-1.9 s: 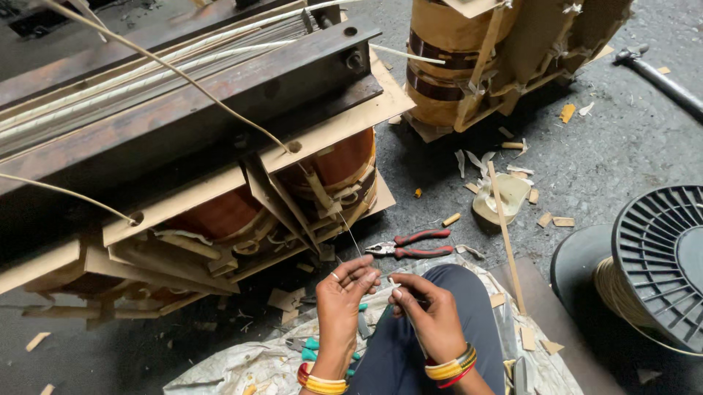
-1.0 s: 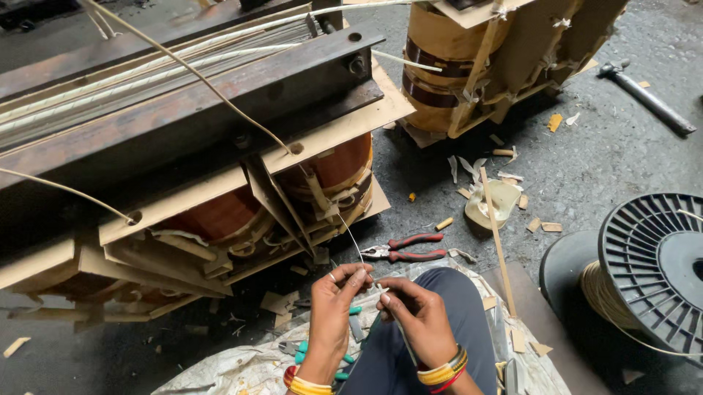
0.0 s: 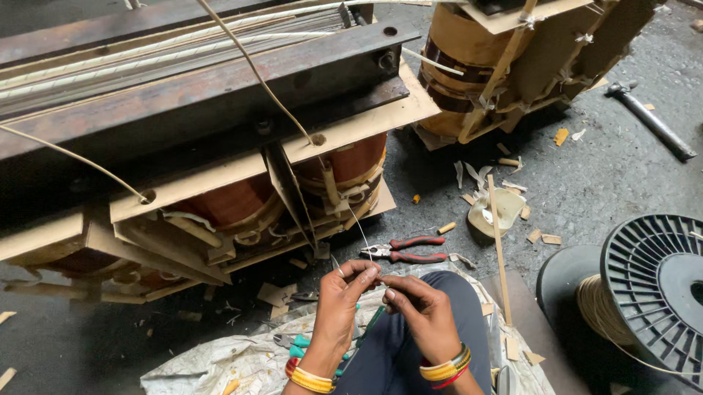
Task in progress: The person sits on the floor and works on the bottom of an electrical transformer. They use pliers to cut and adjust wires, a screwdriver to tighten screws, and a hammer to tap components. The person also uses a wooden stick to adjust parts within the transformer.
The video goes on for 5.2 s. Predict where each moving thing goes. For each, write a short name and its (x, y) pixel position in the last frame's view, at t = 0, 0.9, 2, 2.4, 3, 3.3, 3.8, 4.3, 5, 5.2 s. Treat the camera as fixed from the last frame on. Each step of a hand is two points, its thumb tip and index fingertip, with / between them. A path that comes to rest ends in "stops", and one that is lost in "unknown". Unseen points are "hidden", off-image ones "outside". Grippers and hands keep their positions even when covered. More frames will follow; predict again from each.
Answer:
white insulating sleeve: (395, 311) (396, 302) (367, 232) (362, 236) (369, 219) (372, 223) (352, 225) (353, 218) (385, 241) (387, 240)
thin metal lead wire: (362, 234) (357, 231) (345, 212) (339, 210) hidden hidden hidden hidden hidden hidden
left hand: (372, 271)/(377, 268) (373, 267)/(376, 263) (356, 222)/(365, 216) (351, 217)/(355, 217) (349, 208)/(349, 202) (349, 203)/(348, 199) (344, 211)/(343, 206) (343, 214)/(341, 209) (339, 209)/(334, 208) (339, 205)/(338, 208)
right hand: (389, 294)/(382, 279) (386, 283)/(380, 275) (371, 243)/(370, 240) (367, 246)/(367, 239) (370, 235)/(374, 231) (370, 243)/(375, 232) (343, 239)/(351, 228) (347, 226)/(349, 223) (422, 238)/(415, 249) (418, 259)/(416, 258)

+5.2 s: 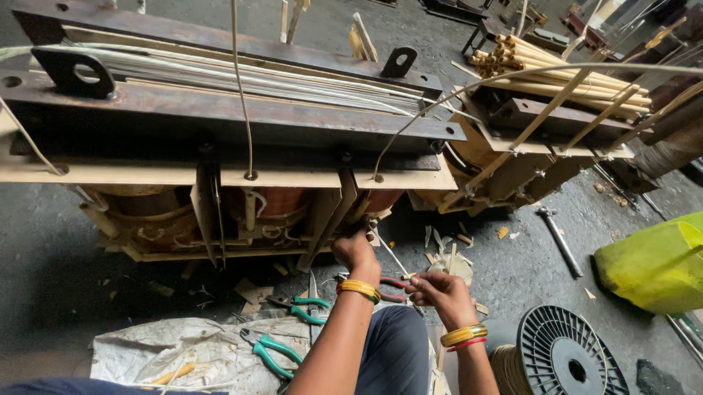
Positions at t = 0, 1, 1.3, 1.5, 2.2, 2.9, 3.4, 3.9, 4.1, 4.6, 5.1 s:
white insulating sleeve: (395, 260) (397, 256) (400, 255) (403, 258) (406, 255) (421, 255) (412, 229) (408, 218) (407, 215) (404, 212) (402, 209)
left hand: (365, 222)/(362, 224) (366, 226)/(366, 229) (368, 227)/(369, 225) (377, 234)/(379, 227) (397, 247)/(401, 248) (414, 261)/(420, 250) (418, 235)/(418, 234) (404, 219)/(408, 215) (401, 216)/(405, 214) (403, 219)/(416, 209) (397, 215)/(398, 219)
right hand: (417, 280)/(413, 280) (420, 276)/(418, 280) (421, 273)/(418, 280) (422, 273)/(418, 280) (424, 268)/(421, 278) (427, 259)/(431, 261) (406, 237)/(406, 224) (410, 230)/(411, 216) (407, 229)/(408, 215) (406, 229)/(405, 209) (403, 223)/(403, 208)

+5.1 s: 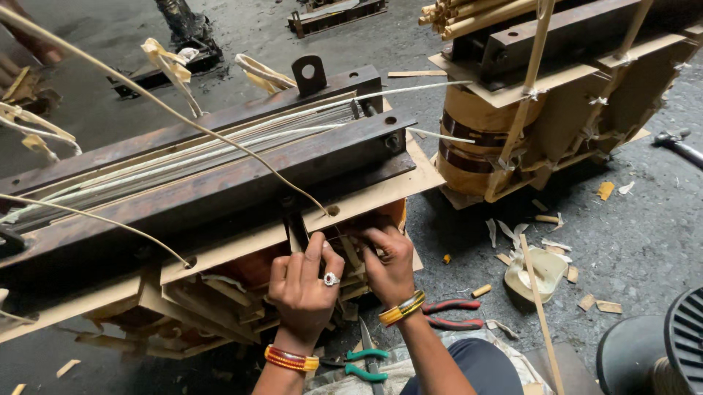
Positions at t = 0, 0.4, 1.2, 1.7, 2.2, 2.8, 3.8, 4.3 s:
left hand: (324, 249)/(327, 253) (321, 251)/(328, 268) (352, 269)/(333, 249) (357, 274)/(329, 250) (346, 270)/(324, 242) (336, 245)/(340, 233) (354, 240)/(343, 234) (341, 239)/(349, 234)
right hand: (364, 246)/(356, 231) (358, 243)/(361, 234) (355, 239)/(355, 231) (351, 238)/(351, 232) (351, 240)/(353, 231) (352, 236)/(353, 225) (346, 228)/(354, 216) (340, 252)/(349, 241)

